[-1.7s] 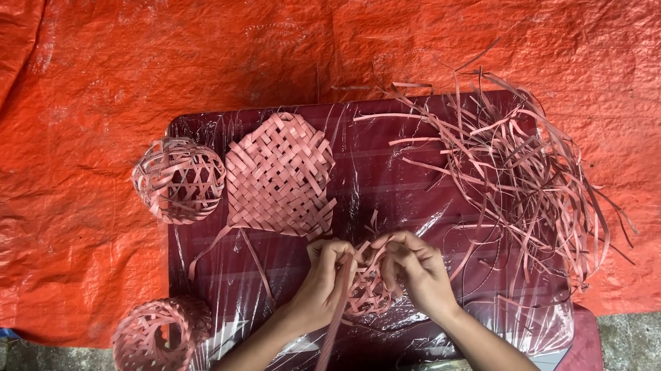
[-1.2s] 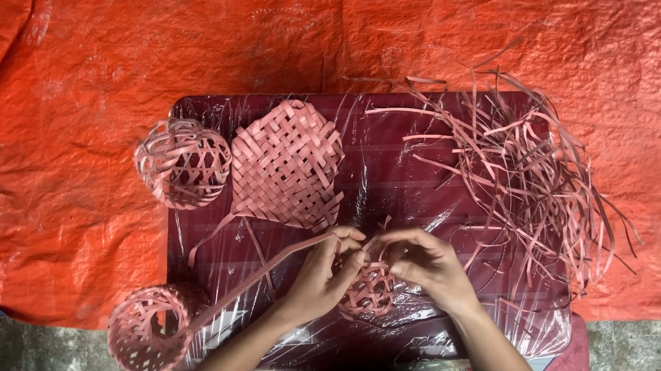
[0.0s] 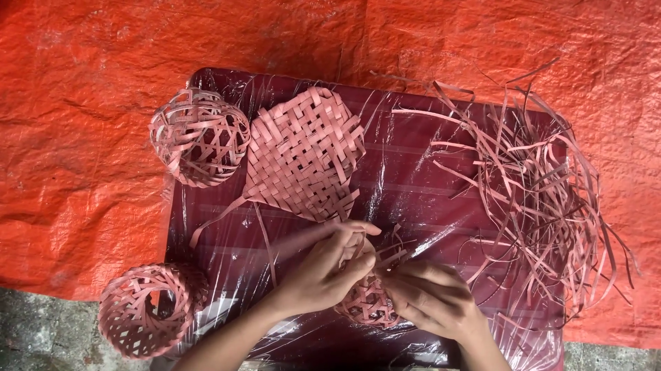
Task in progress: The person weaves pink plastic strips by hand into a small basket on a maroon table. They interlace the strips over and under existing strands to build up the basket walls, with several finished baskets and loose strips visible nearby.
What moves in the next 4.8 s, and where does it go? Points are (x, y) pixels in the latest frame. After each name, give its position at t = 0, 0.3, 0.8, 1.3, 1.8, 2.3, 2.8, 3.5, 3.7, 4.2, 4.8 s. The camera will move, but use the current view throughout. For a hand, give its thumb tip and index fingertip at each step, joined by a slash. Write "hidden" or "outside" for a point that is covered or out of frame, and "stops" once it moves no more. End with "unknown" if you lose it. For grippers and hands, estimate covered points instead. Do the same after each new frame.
small unfinished pink woven basket: (370, 296) (371, 301) (370, 289) (371, 292) (369, 293) (371, 288) (372, 283) (380, 287) (378, 286) (389, 287) (368, 287)
left hand: (373, 260)/(381, 238) (371, 281)/(361, 244) (371, 280)/(383, 242) (366, 276)/(383, 246) (370, 275)/(389, 243) (368, 271)/(375, 241) (354, 270)/(372, 240) (363, 277)/(378, 248) (349, 279)/(371, 245) (363, 278)/(383, 248) (291, 278)/(257, 258)
right hand: (392, 288)/(388, 285) (387, 293)/(387, 293) (391, 284)/(396, 265) (400, 284)/(388, 271) (387, 288)/(393, 284) (385, 279)/(393, 269) (396, 269)/(397, 257) (396, 279)/(385, 257) (392, 280)/(387, 269) (401, 273)/(395, 255) (379, 291)/(375, 278)

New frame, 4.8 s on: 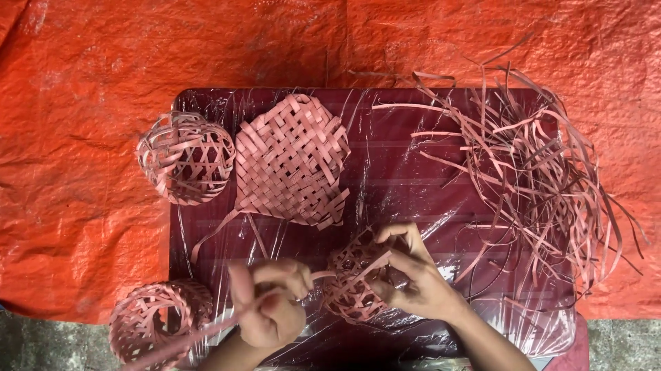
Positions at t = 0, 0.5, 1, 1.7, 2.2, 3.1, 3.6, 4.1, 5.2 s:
small unfinished pink woven basket: (357, 283) (362, 289) (361, 289) (356, 295) (352, 297) (355, 296) (355, 297) (358, 298) (355, 239)
left hand: (277, 283)/(235, 267) (332, 274)/(313, 264) (302, 306)/(295, 291) (299, 283)/(314, 274) (305, 270)/(317, 286) (310, 249)/(305, 272) (315, 252)/(325, 273) (332, 270)/(345, 293) (350, 270)/(347, 247)
right hand: (374, 285)/(369, 273) (373, 274)/(363, 264) (371, 281)/(363, 269) (371, 292)/(364, 284) (368, 298)/(359, 288) (369, 294)/(359, 283) (366, 297)/(360, 284) (366, 302)/(363, 290) (375, 281)/(384, 270)

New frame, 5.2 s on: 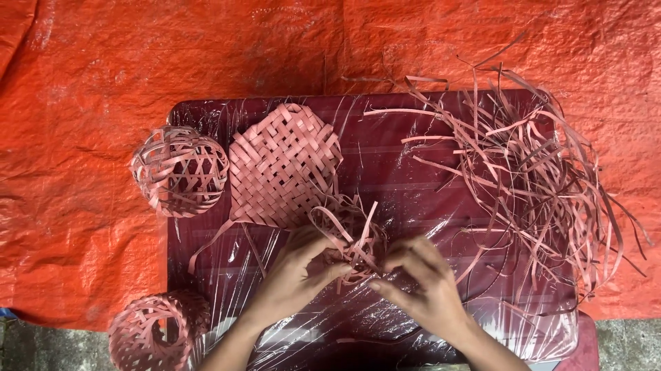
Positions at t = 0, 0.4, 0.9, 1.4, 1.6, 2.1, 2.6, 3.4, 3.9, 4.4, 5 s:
small unfinished pink woven basket: (351, 242) (344, 243) (332, 237) (350, 261) (351, 272) (350, 281) (351, 297) (357, 301) (360, 296) (357, 277) (345, 258)
left hand: (346, 273)/(343, 251) (334, 261)/(333, 248) (314, 255)/(312, 231) (351, 278)/(351, 266) (351, 272)/(348, 269) (340, 276)/(350, 274) (348, 288)/(356, 280) (360, 295)/(364, 272) (359, 288)/(370, 276) (346, 270)/(357, 269) (336, 270)/(344, 253)
right hand: (371, 284)/(381, 273) (401, 286)/(409, 289) (479, 350)/(487, 333) (389, 297)/(387, 295) (376, 298)/(377, 302) (372, 306)/(379, 311) (381, 323)/(390, 324) (384, 320)/(388, 326) (393, 328)/(405, 331) (396, 321)/(395, 320) (438, 357)/(426, 349)

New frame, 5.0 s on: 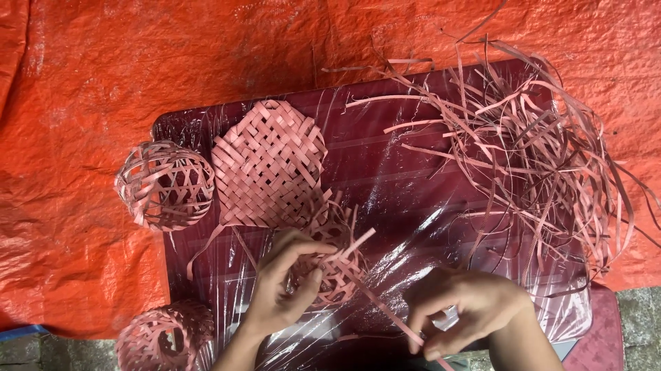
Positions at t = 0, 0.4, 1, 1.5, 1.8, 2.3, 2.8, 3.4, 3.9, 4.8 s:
small unfinished pink woven basket: (330, 261) (360, 272) (365, 292) (369, 292) (370, 292) (374, 296) (368, 295) stops
left hand: (323, 274)/(329, 257) (351, 295)/(352, 287) (356, 306)/(362, 301) (363, 313)/(363, 312) (362, 315)/(357, 315) (362, 317)/(359, 317) (360, 313)/(357, 312) (359, 312)/(356, 310) (357, 306)/(359, 304) (363, 303)/(363, 294)
right hand: (428, 358)/(416, 350) (423, 296)/(410, 292) (399, 282)/(389, 286) (398, 274)/(392, 277) (399, 267)/(394, 266) (399, 274)/(392, 274) (401, 276)/(393, 276) (399, 265)/(399, 259) (400, 274)/(391, 277) (375, 303)/(367, 289)

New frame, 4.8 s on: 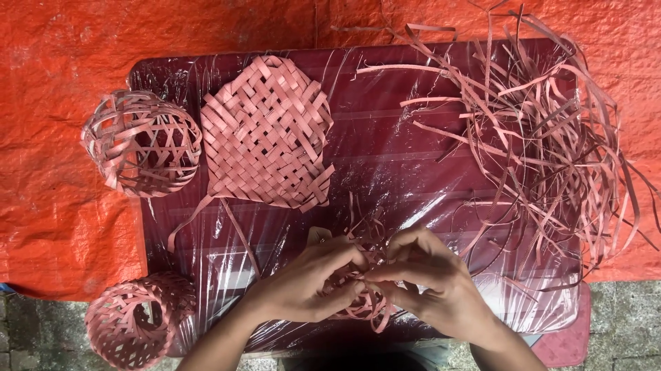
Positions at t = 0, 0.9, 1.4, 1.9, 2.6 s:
small unfinished pink woven basket: (365, 280) (333, 234) (329, 234) (322, 226) (347, 233)
left hand: (363, 290)/(362, 280) (311, 241)/(317, 226) (299, 237)/(303, 226) (282, 225)/(284, 215) (318, 232)/(326, 235)
right hand: (375, 291)/(369, 277) (389, 310)/(397, 312) (396, 318)/(374, 286) (398, 308)/(399, 313) (418, 322)/(411, 323)

